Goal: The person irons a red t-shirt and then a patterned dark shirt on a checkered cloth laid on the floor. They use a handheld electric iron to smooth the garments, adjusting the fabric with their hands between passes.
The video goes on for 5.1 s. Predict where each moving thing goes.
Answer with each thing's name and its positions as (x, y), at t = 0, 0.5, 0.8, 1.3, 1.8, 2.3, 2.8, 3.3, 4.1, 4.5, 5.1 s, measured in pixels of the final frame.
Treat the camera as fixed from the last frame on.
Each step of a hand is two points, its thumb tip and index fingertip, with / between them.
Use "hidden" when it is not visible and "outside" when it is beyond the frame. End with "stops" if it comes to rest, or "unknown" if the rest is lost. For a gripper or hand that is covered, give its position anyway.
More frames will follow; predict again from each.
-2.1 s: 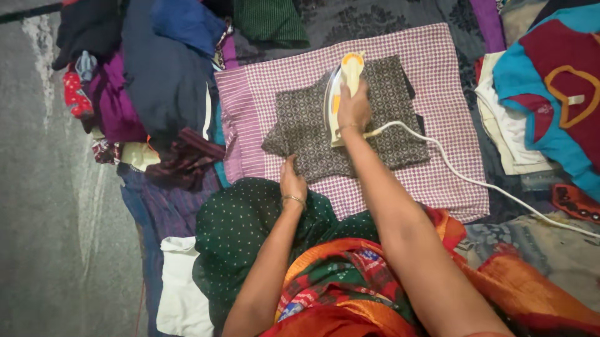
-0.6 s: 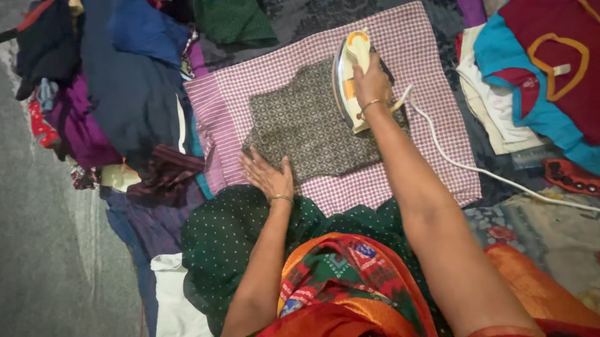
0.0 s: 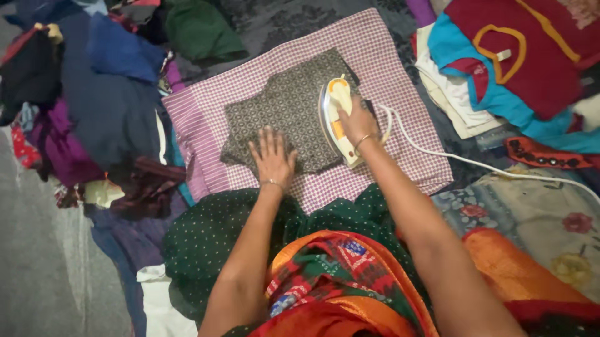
cream and orange electric iron: (340, 120) (345, 101) (337, 82) (368, 103) (320, 99) (324, 109) (337, 87) (352, 105) (294, 108) (311, 120) (335, 94)
right hand: (339, 110)/(353, 98) (345, 92)/(356, 84) (338, 71)/(349, 63) (369, 89)/(381, 79) (319, 94)/(327, 84) (324, 101)/(334, 90) (337, 74)/(350, 63) (352, 94)/(363, 84) (293, 102)/(300, 89) (313, 113)/(320, 100) (338, 85)/(347, 74)

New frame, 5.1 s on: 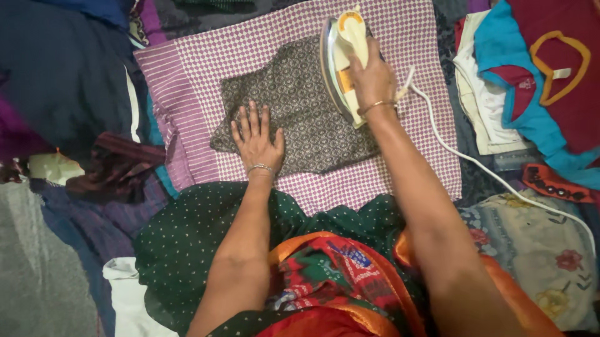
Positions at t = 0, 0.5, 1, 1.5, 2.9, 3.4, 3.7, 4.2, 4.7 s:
cream and orange electric iron: (347, 70) (392, 94) (332, 104) (287, 87) (380, 105) (382, 98) (376, 118) (381, 116) (393, 122)
left hand: (280, 129)/(263, 105) (281, 129)/(265, 105) (277, 128)/(257, 104) (276, 128)/(258, 103) (274, 126)/(254, 103) (273, 123)/(253, 100) (273, 122)/(253, 98) (274, 119)/(253, 94) (375, 100)/(368, 95)
right hand: (354, 62)/(367, 47) (400, 79)/(418, 65) (335, 98)/(348, 77) (288, 79)/(300, 61) (387, 93)/(401, 83) (390, 84)/(406, 71) (380, 108)/(393, 100) (397, 96)/(404, 95) (414, 135)/(448, 117)

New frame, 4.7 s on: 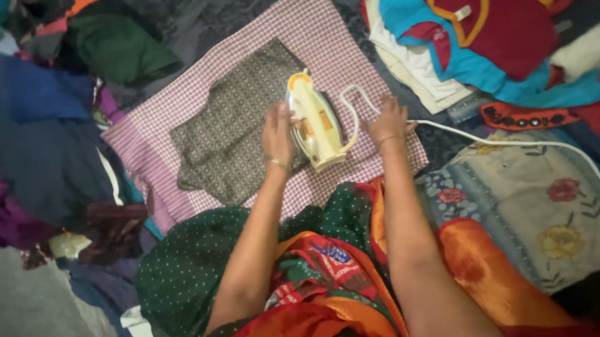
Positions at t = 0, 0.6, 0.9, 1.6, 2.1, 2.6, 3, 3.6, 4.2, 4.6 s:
cream and orange electric iron: (313, 122) (310, 126) (273, 135) (262, 114) (253, 142) (243, 134) (233, 123) (260, 133) (267, 97) (268, 112)
left hand: (282, 111)/(285, 108) (303, 112)/(296, 111) (273, 121)/(262, 119) (258, 95)/(250, 93) (247, 128)/(240, 124) (236, 113)/(228, 111) (226, 102)/(218, 101) (255, 124)/(251, 119) (266, 82)/(260, 82) (268, 98)/(261, 96)
right hand: (362, 123)/(387, 95) (365, 128)/(389, 101) (363, 129)/(376, 108) (349, 127)/(352, 97) (346, 114)/(347, 91) (348, 124)/(350, 97) (346, 124)/(350, 95) (343, 124)/(347, 97) stops

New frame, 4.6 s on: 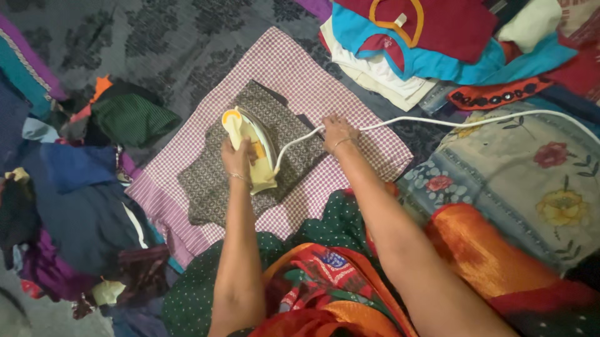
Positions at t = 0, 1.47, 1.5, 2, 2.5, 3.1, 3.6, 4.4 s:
cream and orange electric iron: (251, 150) (261, 145) (260, 147) (246, 161) (240, 137) (241, 160) (225, 176) (223, 173)
left hand: (247, 138)/(242, 138) (259, 135)/(251, 133) (259, 137)/(251, 135) (239, 149)/(235, 147) (236, 124)/(229, 122) (236, 147)/(231, 146) (218, 163)/(212, 163) (214, 159)/(206, 157)
right hand: (328, 144)/(325, 119) (325, 143)/(324, 118) (325, 143)/(324, 118) (328, 140)/(324, 119) (325, 137)/(323, 119) (328, 143)/(325, 118) (324, 129)/(323, 130) (321, 134)/(326, 130)

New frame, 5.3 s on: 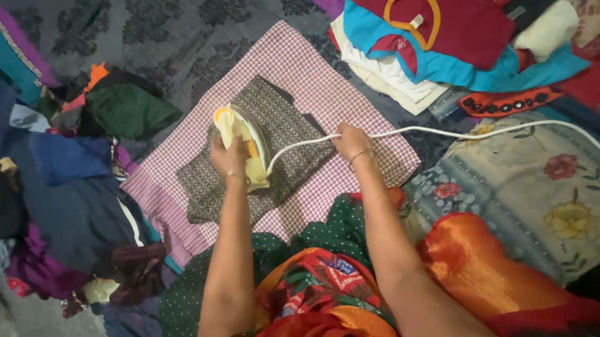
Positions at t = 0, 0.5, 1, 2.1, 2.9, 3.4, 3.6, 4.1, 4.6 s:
cream and orange electric iron: (244, 147) (244, 156) (253, 168) (271, 139) (288, 139) (290, 132) (285, 134) (272, 130) (268, 114)
left hand: (238, 135)/(230, 135) (240, 144)/(231, 147) (251, 156)/(245, 158) (268, 128)/(255, 124) (286, 133)/(274, 118) (288, 126)/(276, 111) (285, 131)/(271, 119) (272, 122)/(256, 116) (267, 103)/(252, 96)

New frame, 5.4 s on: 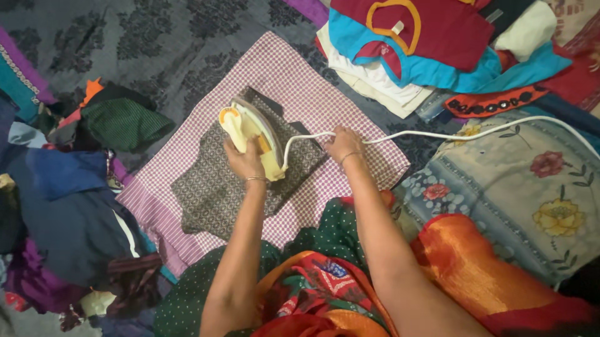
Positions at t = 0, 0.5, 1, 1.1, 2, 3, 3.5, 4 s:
cream and orange electric iron: (253, 140) (251, 141) (253, 148) (255, 152) (244, 156) (236, 181) (235, 170) (237, 194)
left hand: (252, 135)/(237, 134) (249, 125)/(233, 127) (254, 135)/(251, 139) (254, 139)/(249, 143) (241, 139)/(232, 141) (230, 165)/(225, 171) (228, 153)/(221, 159) (232, 179)/(227, 184)
right hand: (325, 144)/(335, 137) (328, 145)/(335, 138) (325, 144)/(336, 137) (324, 143)/(335, 136) (313, 150)/(318, 139) (314, 148)/(318, 141) (312, 157)/(317, 143) (314, 153)/(317, 142)

